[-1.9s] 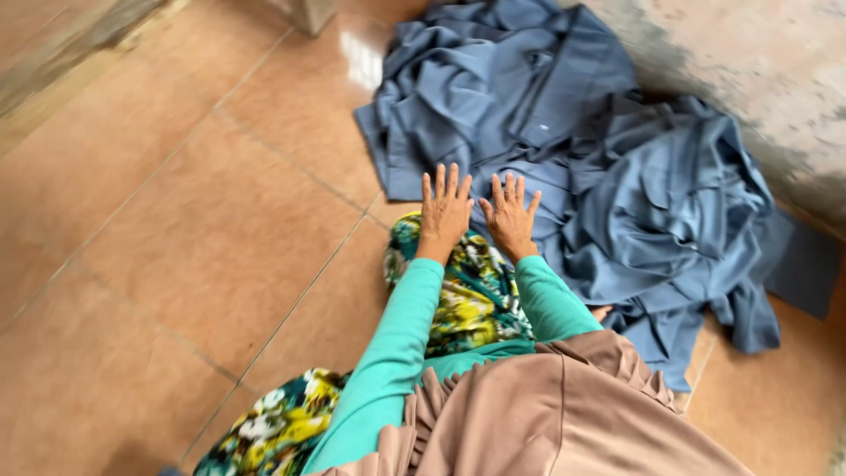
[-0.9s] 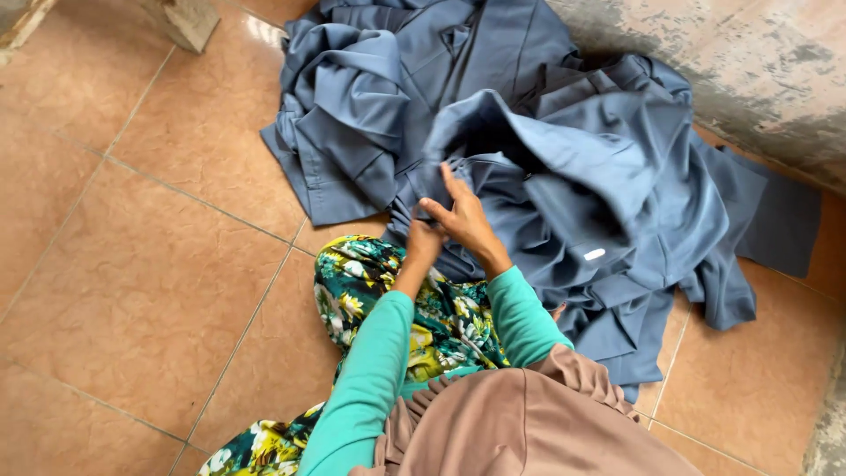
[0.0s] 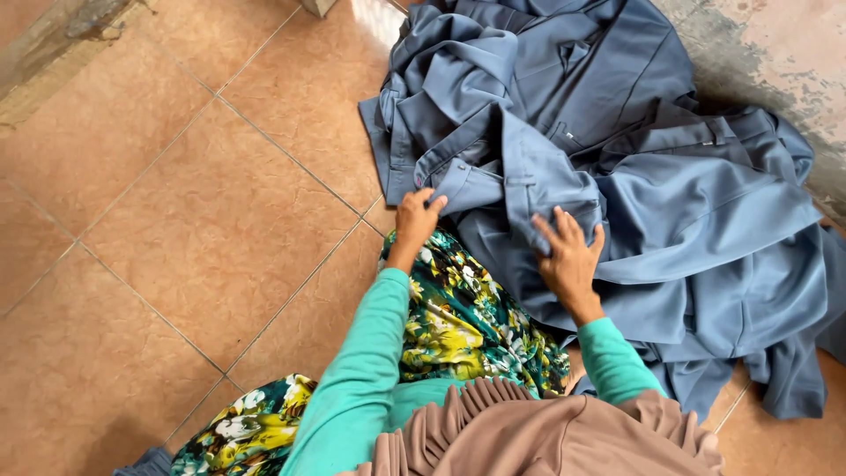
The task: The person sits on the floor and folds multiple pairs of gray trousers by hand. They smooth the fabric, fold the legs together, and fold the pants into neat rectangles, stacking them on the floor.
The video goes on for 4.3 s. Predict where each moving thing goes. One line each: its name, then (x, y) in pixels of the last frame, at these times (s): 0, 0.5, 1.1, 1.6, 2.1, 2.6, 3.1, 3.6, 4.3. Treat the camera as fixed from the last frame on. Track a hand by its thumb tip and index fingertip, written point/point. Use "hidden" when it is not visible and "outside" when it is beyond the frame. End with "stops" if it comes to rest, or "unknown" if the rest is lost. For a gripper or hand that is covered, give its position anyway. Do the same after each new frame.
gray-blue trousers: (634, 225) (568, 214) (566, 223) (558, 222) (551, 232) (386, 212) (304, 259) (270, 283) (268, 292)
left hand: (444, 198)/(432, 192) (364, 150)/(363, 153) (365, 202)/(341, 192) (348, 195)/(351, 200) (359, 185)/(343, 192) (210, 270)/(205, 285) (161, 374)/(163, 389) (109, 437)/(103, 465) (242, 349)/(259, 350)
right hand: (539, 250)/(534, 219) (465, 93)/(477, 90) (366, 229)/(371, 179) (396, 191)/(393, 189) (402, 253)/(392, 220) (338, 275)/(309, 264) (305, 316)/(270, 314) (288, 343)/(266, 337) (303, 291)/(295, 291)

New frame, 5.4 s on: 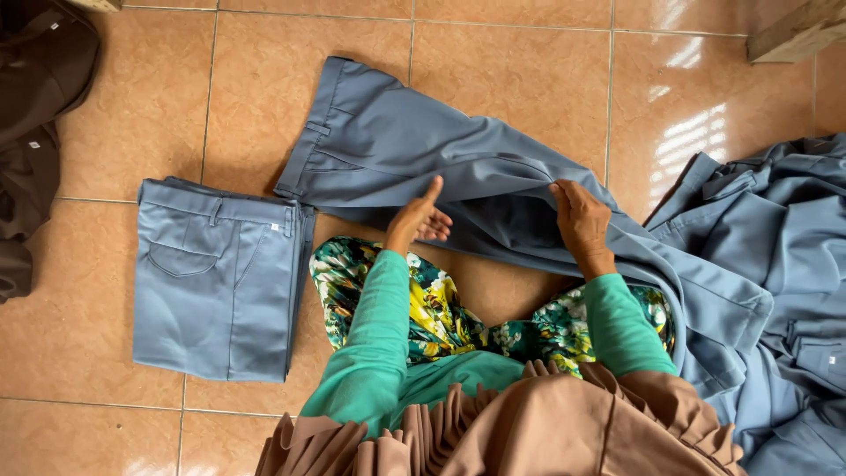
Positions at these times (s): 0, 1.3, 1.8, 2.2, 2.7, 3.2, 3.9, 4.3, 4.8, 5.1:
gray-blue trousers: (502, 185) (519, 186) (461, 165) (409, 160) (403, 164) (420, 137) (415, 149) (419, 150) (422, 149) (428, 161)
left hand: (435, 175)/(449, 222) (464, 183)/(465, 202) (351, 143)/(350, 164) (274, 141)/(259, 154) (412, 204)/(382, 209) (353, 169)/(346, 179) (417, 175)/(412, 185) (426, 167)/(418, 177) (369, 125)/(365, 125) (393, 180)/(385, 177)
right hand: (551, 186)/(555, 189) (557, 245)/(563, 257) (558, 237)/(556, 237) (519, 252)/(507, 242) (562, 231)/(574, 217) (609, 146)/(630, 106) (598, 183)/(602, 171) (541, 112)/(547, 132) (572, 89)/(590, 59) (542, 254)/(554, 238)

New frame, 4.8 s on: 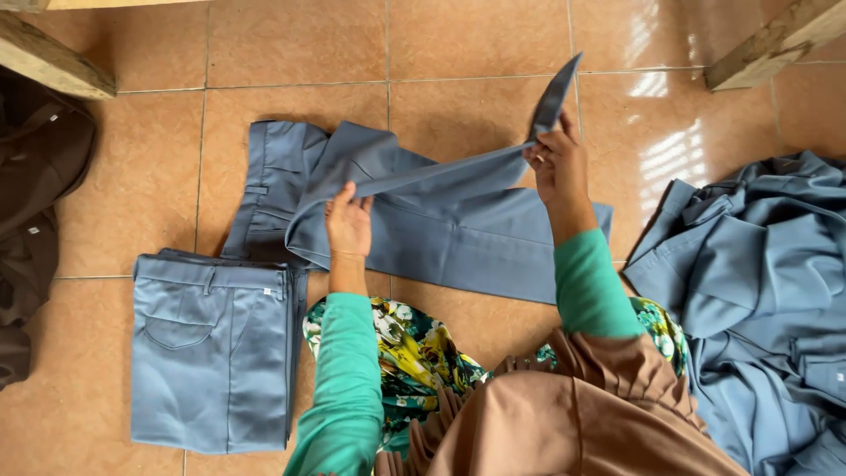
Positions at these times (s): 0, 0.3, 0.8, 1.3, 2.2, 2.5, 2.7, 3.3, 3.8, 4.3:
gray-blue trousers: (403, 205) (412, 210) (419, 213) (423, 211) (416, 214) (441, 216) (497, 220) (433, 216) (424, 209) (472, 227)
left hand: (350, 187)/(345, 189) (379, 232)/(372, 229) (400, 243)/(377, 255) (420, 249)/(411, 261) (413, 265)/(376, 262) (472, 251)/(469, 239) (554, 266)/(550, 254) (431, 224)/(442, 233) (430, 251)/(417, 233) (473, 275)/(471, 253)
right hand: (540, 137)/(554, 107) (534, 291)/(544, 274) (539, 298)/(561, 258) (609, 263)/(606, 256) (576, 258)/(593, 257) (638, 238)/(648, 224) (742, 247)/(747, 216) (515, 238)/(519, 218) (569, 271)/(586, 257) (617, 264)/(627, 244)

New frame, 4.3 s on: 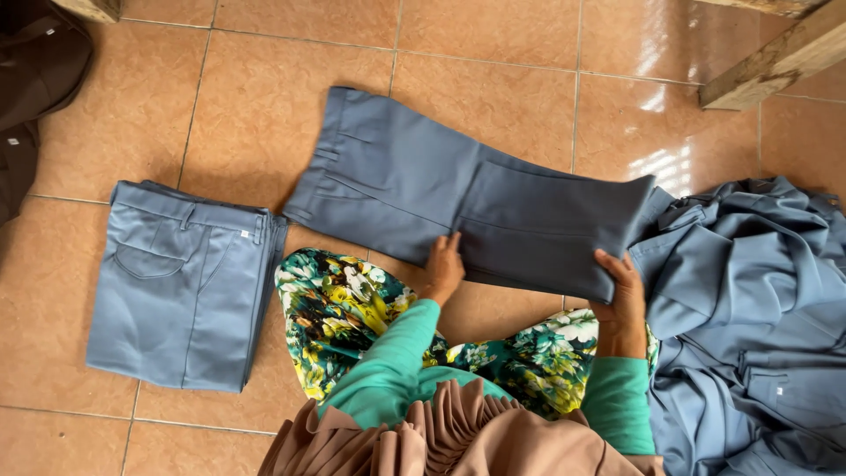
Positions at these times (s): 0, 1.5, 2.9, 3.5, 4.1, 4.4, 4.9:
gray-blue trousers: (463, 205) (474, 227) (481, 206) (461, 236) (380, 224) (152, 252) (203, 291)
left hand: (457, 255)/(459, 233) (449, 257)/(438, 255) (394, 232)/(376, 245) (471, 286)/(452, 284) (340, 263)/(332, 245) (179, 339)/(161, 324) (229, 363)/(220, 361)
right hand: (595, 252)/(607, 235) (505, 305)/(517, 260) (505, 276)/(503, 281) (522, 233)/(525, 242) (454, 143)/(462, 131) (247, 158)/(272, 152) (274, 241)/(296, 213)

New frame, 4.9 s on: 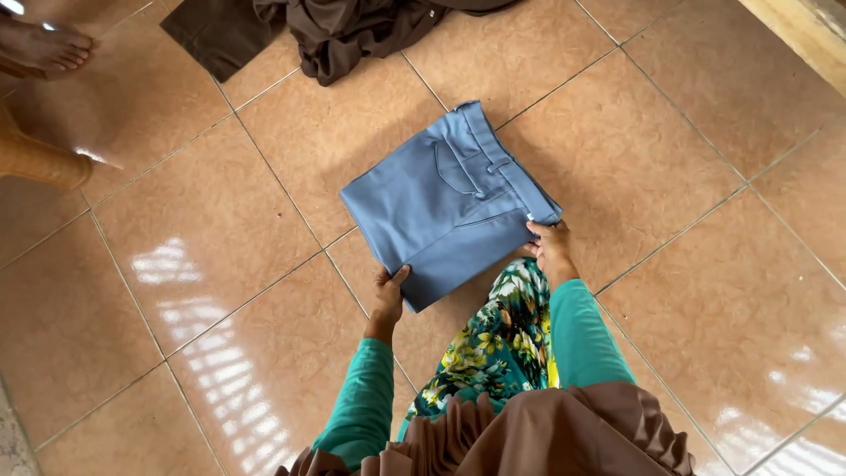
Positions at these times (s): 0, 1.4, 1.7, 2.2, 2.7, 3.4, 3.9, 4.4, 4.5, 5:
left hand: (407, 264)/(400, 255) (554, 238)/(550, 210) (595, 267)/(588, 242) (686, 371)/(690, 347) outside outside outside outside outside outside
right hand: (522, 219)/(548, 212) (558, 236)/(577, 213) (597, 274)/(625, 258) (696, 386)/(727, 389) outside outside outside outside outside outside

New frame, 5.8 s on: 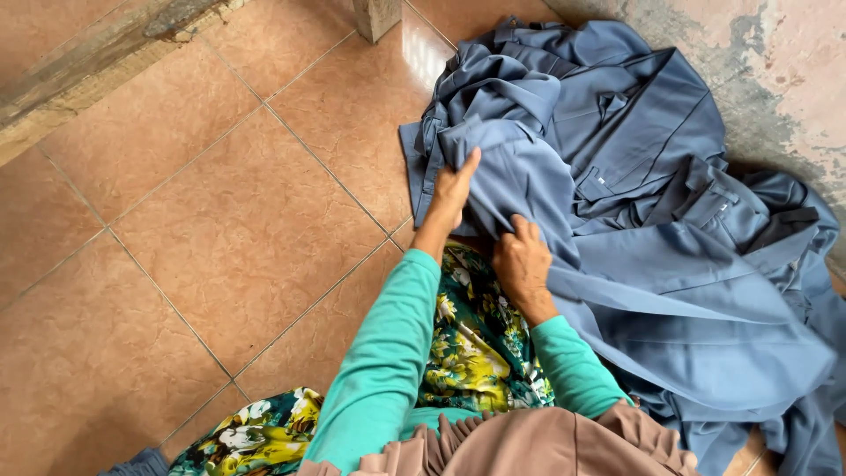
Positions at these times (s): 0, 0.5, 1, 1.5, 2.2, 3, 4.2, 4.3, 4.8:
gray-blue trousers: (621, 278) (566, 249) (400, 225) (322, 261) (286, 280) (238, 340) (241, 349) (238, 348) (233, 352)
left hand: (482, 146)/(465, 167) (329, 231)/(336, 248) (163, 321)/(191, 331) (130, 433)/(162, 435) (168, 377)/(202, 369) (277, 359)/(259, 385) (242, 394)/(254, 401) (238, 398)/(252, 406) (272, 395)/(248, 406)
right hand: (502, 242)/(509, 247) (467, 238)/(469, 242) (353, 272)/(354, 274) (308, 312)/(312, 311) (353, 305)/(351, 305) (358, 269)/(356, 260) (385, 269)/(392, 264) (387, 262)/(394, 256) (389, 268)/(400, 263)

